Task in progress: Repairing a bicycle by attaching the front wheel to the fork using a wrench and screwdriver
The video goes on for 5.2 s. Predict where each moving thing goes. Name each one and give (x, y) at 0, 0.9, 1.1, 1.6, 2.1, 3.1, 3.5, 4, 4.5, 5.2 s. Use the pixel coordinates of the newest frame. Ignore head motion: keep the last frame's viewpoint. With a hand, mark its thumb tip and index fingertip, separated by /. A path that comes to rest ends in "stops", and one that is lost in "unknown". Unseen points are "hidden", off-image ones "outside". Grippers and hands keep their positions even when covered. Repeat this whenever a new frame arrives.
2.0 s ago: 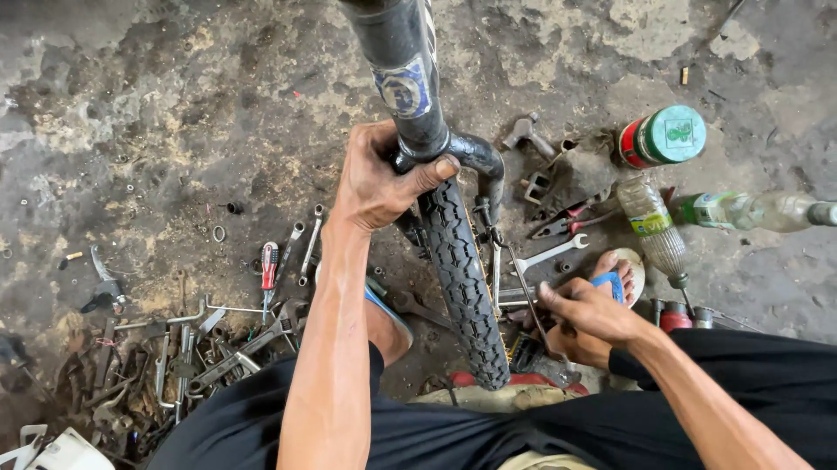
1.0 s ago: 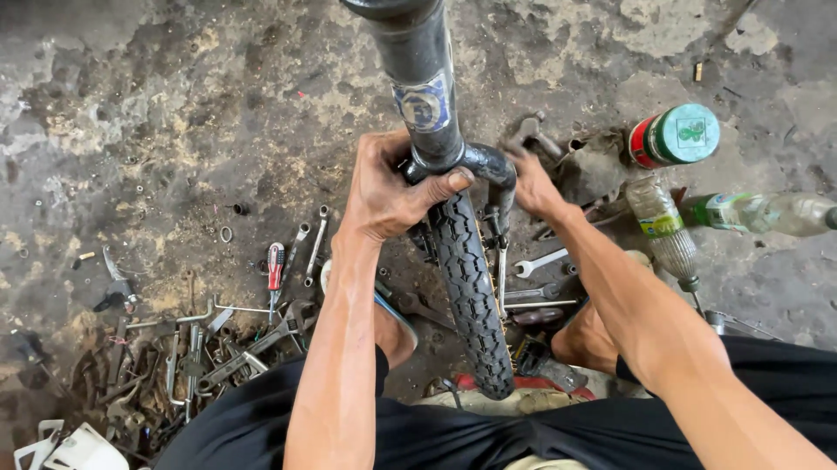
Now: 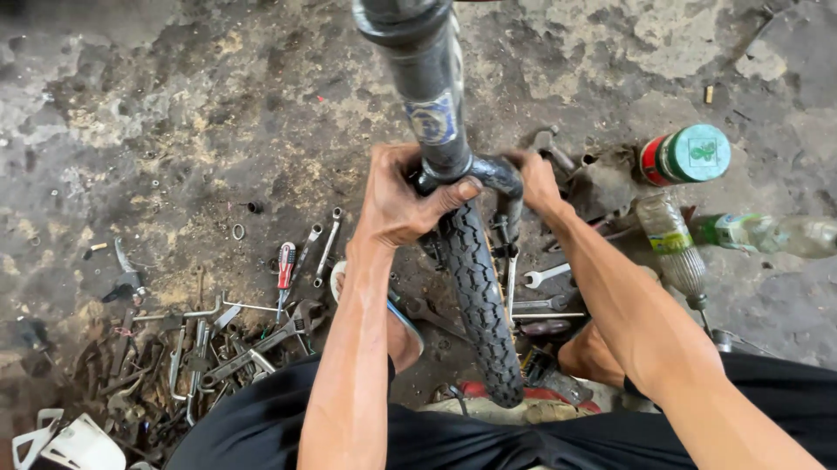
small black bicycle with front wheel: (451, 172) (468, 162) (469, 171) (466, 166) (479, 175) (487, 155) (504, 150) (531, 142) (511, 133) (526, 134)
long dark steel wrench: (546, 246) (535, 181) (517, 159) (537, 293) (546, 287) (562, 276) (551, 268) (554, 266) (552, 265) (584, 262)
left hand: (481, 184)/(455, 184) (501, 179)/(467, 185) (499, 182)/(469, 182) (493, 174)/(468, 177) (512, 183)/(479, 187) (479, 160)/(482, 160) (498, 142)/(490, 122) (519, 195)/(491, 167) (492, 202)/(493, 182) (499, 204)/(486, 178)
right hand: (500, 168)/(500, 155) (545, 137)/(537, 129) (514, 133)/(512, 119) (555, 345)/(547, 337) (560, 346)/(547, 330) (564, 303)/(557, 283) (549, 300)/(549, 266) (553, 294)/(551, 261) (556, 281)/(543, 268) (589, 267)/(589, 242)

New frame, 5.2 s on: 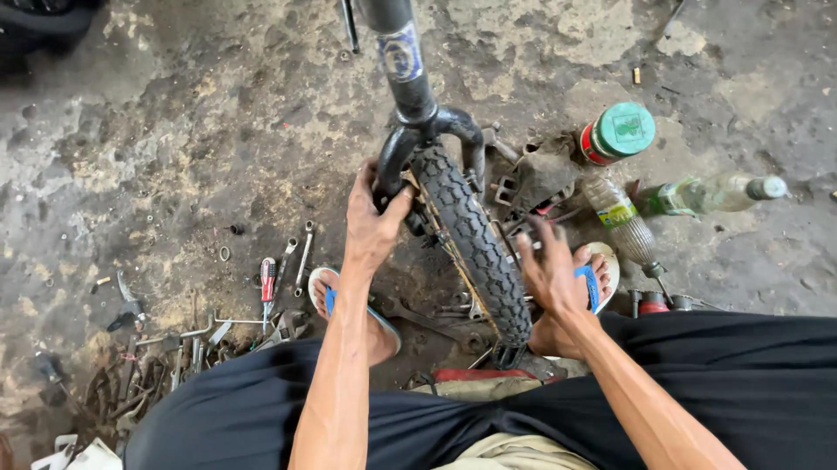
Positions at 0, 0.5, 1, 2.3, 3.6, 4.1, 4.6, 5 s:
small black bicycle with front wheel: (421, 125) (419, 131) (406, 138) (376, 130) (374, 144) (377, 134) (460, 129) (465, 132)
long dark steel wrench: (513, 238) hidden hidden (495, 241) (474, 244) (513, 216) (426, 302) (463, 281)
left hand: (407, 189)/(397, 168) (399, 153)/(401, 147) (424, 143)/(419, 115) (404, 142)/(407, 106) (412, 169)/(411, 124) (413, 159)/(410, 117) (473, 145)/(469, 112) (474, 148)/(471, 113)
right hand: (516, 242)/(517, 220) (431, 230)/(458, 168) (414, 219)/(452, 187) (513, 241)/(512, 254) (471, 245)/(472, 234) (494, 227)/(502, 239) (445, 345)/(455, 342) (479, 316)/(491, 322)

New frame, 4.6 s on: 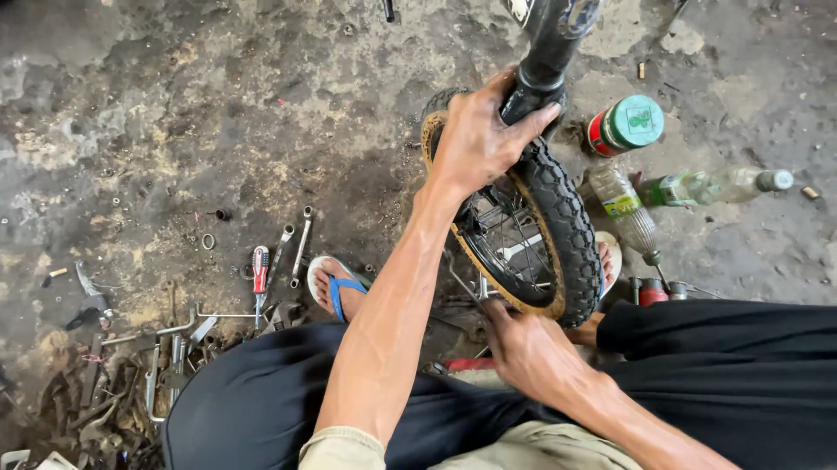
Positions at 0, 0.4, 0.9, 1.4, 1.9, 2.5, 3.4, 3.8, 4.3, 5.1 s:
small black bicycle with front wheel: (536, 99) (543, 102) (507, 113) (480, 102) (455, 93) (456, 88) (427, 93) (440, 89) (452, 89) (450, 89)
long dark steel wrench: (464, 285) (494, 264) (479, 268) (460, 274) (438, 279) stops
silver combination wrench: (508, 247) (508, 247) (508, 247) (508, 247) (508, 247) (546, 224) (520, 228) (516, 207) (546, 207) (540, 211)
left hand: (555, 116)/(543, 82) (559, 118)/(547, 82) (523, 120)/(512, 89) (500, 126)/(495, 86) (487, 117)/(482, 72) (489, 112)/(485, 73) (475, 97)/(455, 86) (487, 101)/(466, 93) (496, 94)/(477, 91) (490, 99)/(470, 90)
right hand: (490, 328)/(499, 325) (514, 299)/(525, 305) (506, 301)/(518, 306) (482, 318)/(473, 319) (513, 272)/(521, 278) (529, 251)/(513, 249) (485, 238)/(484, 224) (481, 222)/(479, 212) (504, 224)/(495, 222) (501, 238)/(499, 233)

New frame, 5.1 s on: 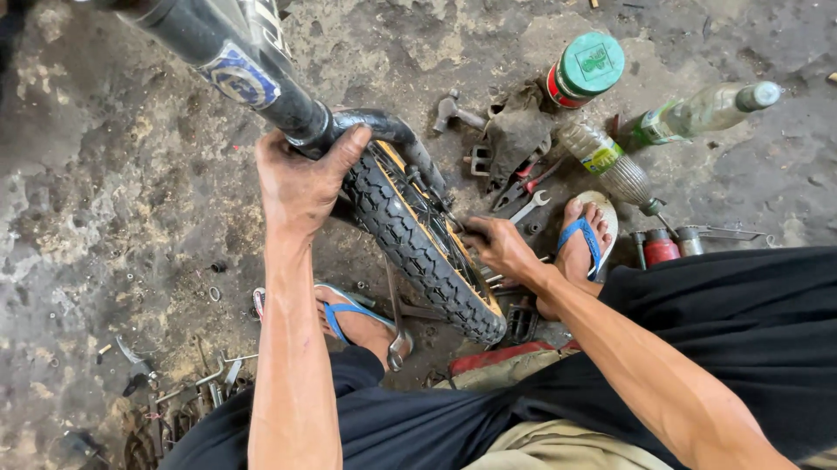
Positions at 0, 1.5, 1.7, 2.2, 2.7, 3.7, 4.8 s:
small black bicycle with front wheel: (322, 136) (317, 146) (320, 142) (323, 137) (315, 143) (312, 148) (312, 151)
silver combination wrench: (460, 227) (455, 195) (460, 214) (464, 229) (467, 228) (466, 253) (463, 239)
left hand: (368, 132)/(346, 127) (363, 144)/(343, 134) (361, 138)/(343, 130) (372, 133)/(353, 128) (359, 141)/(338, 133) stops
right hand: (462, 240)/(460, 235) (450, 212)/(451, 207) (455, 234)/(455, 234) (439, 223)/(444, 223) (472, 243)/(468, 231) (458, 251)/(453, 233) (465, 235)/(466, 253)

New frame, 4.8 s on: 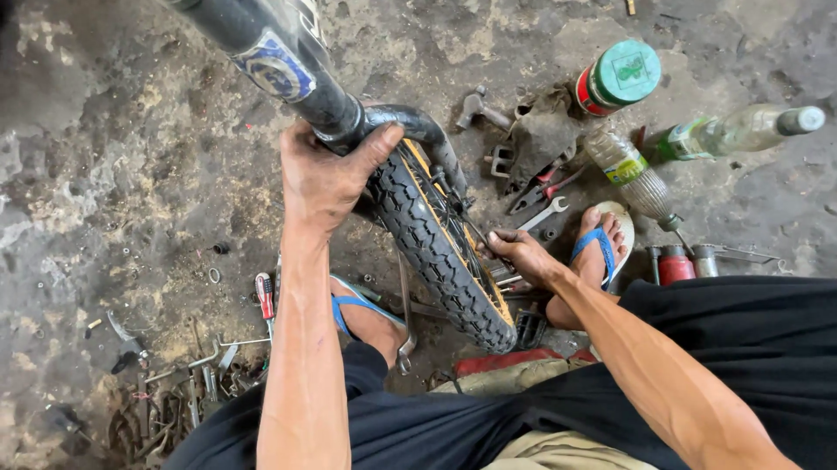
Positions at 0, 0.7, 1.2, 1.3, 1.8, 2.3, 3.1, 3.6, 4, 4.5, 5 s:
small black bicycle with front wheel: (351, 131) (336, 138) (349, 133) (351, 127) (358, 129) (373, 127) (358, 128) (363, 129) (348, 132) (373, 114) (382, 109)
long dark steel wrench: (405, 305) (405, 305) (405, 305) (405, 305) (405, 305) (405, 305) (404, 331) (500, 387) (497, 264) (471, 261) (457, 239)
silver combination wrench: (481, 235) (466, 186) (474, 203) (476, 205) (488, 224) (498, 226) stops
left hand: (400, 130)/(377, 116) (389, 137)/(370, 121) (393, 130)/(379, 137) (398, 128)/(383, 131) (407, 127)/(389, 125) (410, 129)/(402, 118) (392, 137)/(340, 114) (374, 172)/(356, 122) (358, 173)/(360, 130) (367, 154)/(360, 151) (364, 145)/(369, 117)
right hand: (484, 231)/(483, 250) (440, 180)/(444, 194) (471, 206)/(474, 215) (471, 206)/(473, 222) (487, 226)/(487, 241) (454, 349)/(421, 349) (386, 303)/(384, 312) (515, 432)/(473, 389) (503, 296)/(499, 262) (468, 308)/(469, 283) (486, 279)/(476, 272)

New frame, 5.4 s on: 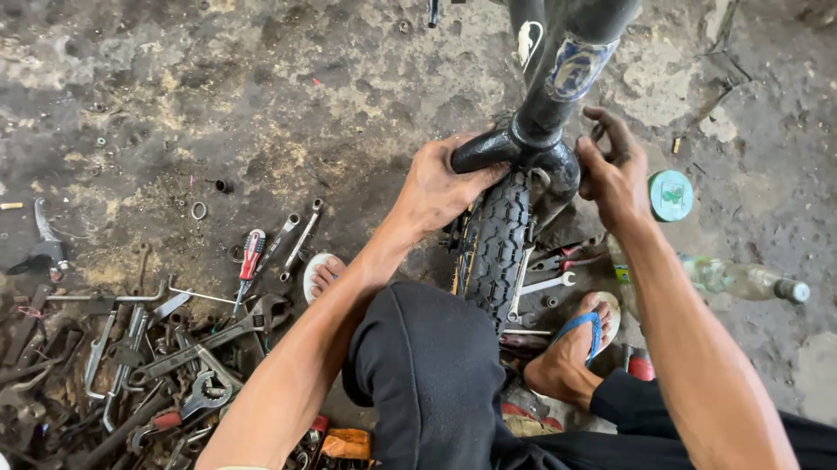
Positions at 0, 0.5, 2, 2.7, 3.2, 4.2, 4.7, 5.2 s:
small black bicycle with front wheel: (534, 144) (534, 143) (518, 148) (528, 152) (514, 149) (532, 144) (519, 152) (524, 149)
long dark steel wrench: (588, 146) (515, 329) (523, 274) (564, 284) (525, 263) (540, 297) (520, 267) (519, 274)
left hand: (506, 175)/(497, 154) (503, 175)/(498, 147) (502, 177)/(488, 180) (509, 179)/(494, 181) (499, 175)/(489, 175) (509, 177)/(496, 172) (506, 175)/(495, 173) (501, 179)/(488, 175)
right hand: (584, 144)/(586, 119) (500, 347)/(494, 335) (529, 268)/(503, 281) (558, 286)/(536, 285) (524, 256)/(511, 256) (547, 296)/(524, 304) (519, 257)/(506, 271) (515, 284)/(506, 295)

